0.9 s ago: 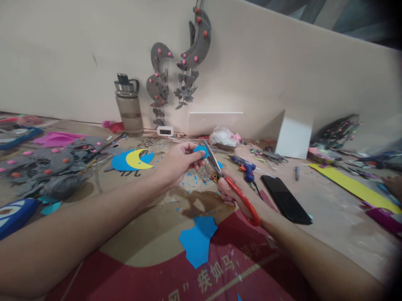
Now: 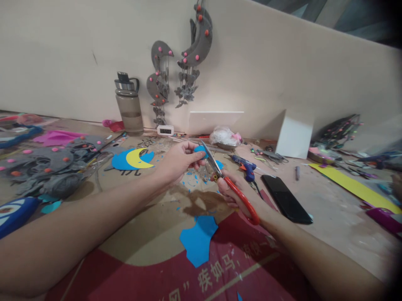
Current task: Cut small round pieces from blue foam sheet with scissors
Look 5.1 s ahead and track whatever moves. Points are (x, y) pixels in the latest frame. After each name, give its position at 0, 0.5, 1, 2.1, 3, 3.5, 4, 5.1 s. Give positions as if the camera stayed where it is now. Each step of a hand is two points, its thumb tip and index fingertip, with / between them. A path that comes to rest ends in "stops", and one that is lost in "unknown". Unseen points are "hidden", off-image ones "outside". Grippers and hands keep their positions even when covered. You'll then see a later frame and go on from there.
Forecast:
small blue foam piece: (200, 152) (203, 152) (203, 152) (207, 154) (208, 155) (204, 153) stops
left hand: (207, 153)/(202, 153) (207, 151)/(201, 153) (206, 151)/(201, 152) (209, 154)/(204, 157) (211, 158)/(205, 160) (207, 156)/(201, 157) stops
right hand: (213, 184)/(216, 184) (212, 184)/(217, 185) (212, 185)/(219, 184) (213, 181)/(219, 183) (212, 183)/(216, 182) (214, 176)/(219, 183) (218, 179)/(218, 184) (214, 185)/(216, 185)

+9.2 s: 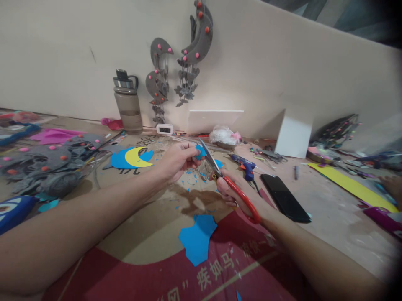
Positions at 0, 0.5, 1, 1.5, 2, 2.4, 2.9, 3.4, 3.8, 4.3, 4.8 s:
small blue foam piece: (200, 151) (201, 151) (200, 152) (202, 151) (204, 153) (205, 154) (206, 155) (207, 156) (206, 157) (200, 158) (197, 150)
left hand: (203, 154)/(199, 156) (203, 154)/(200, 156) (203, 150)/(199, 153) (203, 149)/(199, 152) (207, 152)/(201, 154) (208, 152)/(203, 154) (208, 154)/(205, 158) (210, 156)/(206, 161) (209, 156)/(204, 159) (205, 162)/(198, 163) (196, 153)/(194, 152)
right hand: (213, 183)/(221, 187) (213, 184)/(222, 187) (211, 185)/(219, 186) (214, 178)/(217, 184) (213, 181)/(219, 184) (212, 182)/(218, 183) (213, 182)/(217, 182) (214, 178)/(218, 182) (217, 172)/(223, 185) (230, 161)/(226, 178) (226, 163)/(218, 172)

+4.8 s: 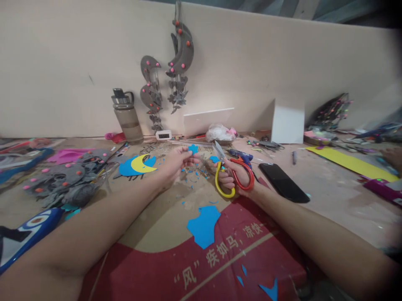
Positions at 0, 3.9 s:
red and yellow handled scissors: (229, 170) (220, 186)
small blue foam piece: (193, 150) (154, 185)
left hand: (194, 152)/(192, 151) (231, 175)/(234, 174)
right hand: (222, 158)/(217, 167) (214, 181)/(211, 176)

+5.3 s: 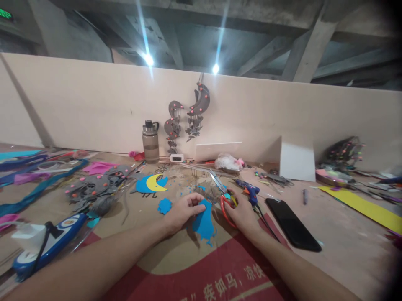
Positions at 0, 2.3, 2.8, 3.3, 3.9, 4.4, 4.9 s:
red and yellow handled scissors: (225, 197) (235, 197) (229, 205) (229, 206) (229, 207) (229, 211) (231, 204)
larger blue foam sheet: (203, 221) (206, 165) (204, 167) (210, 174) (210, 175) (202, 180) (207, 175)
left hand: (207, 206)/(203, 204) (208, 168)/(202, 165) (204, 168)/(201, 166) (211, 175)/(208, 174) (211, 177)/(208, 177) (210, 181)/(205, 178) (215, 179)/(210, 180)
right hand: (225, 200)/(226, 190) (223, 195)/(226, 184) (218, 204)/(216, 200) unknown

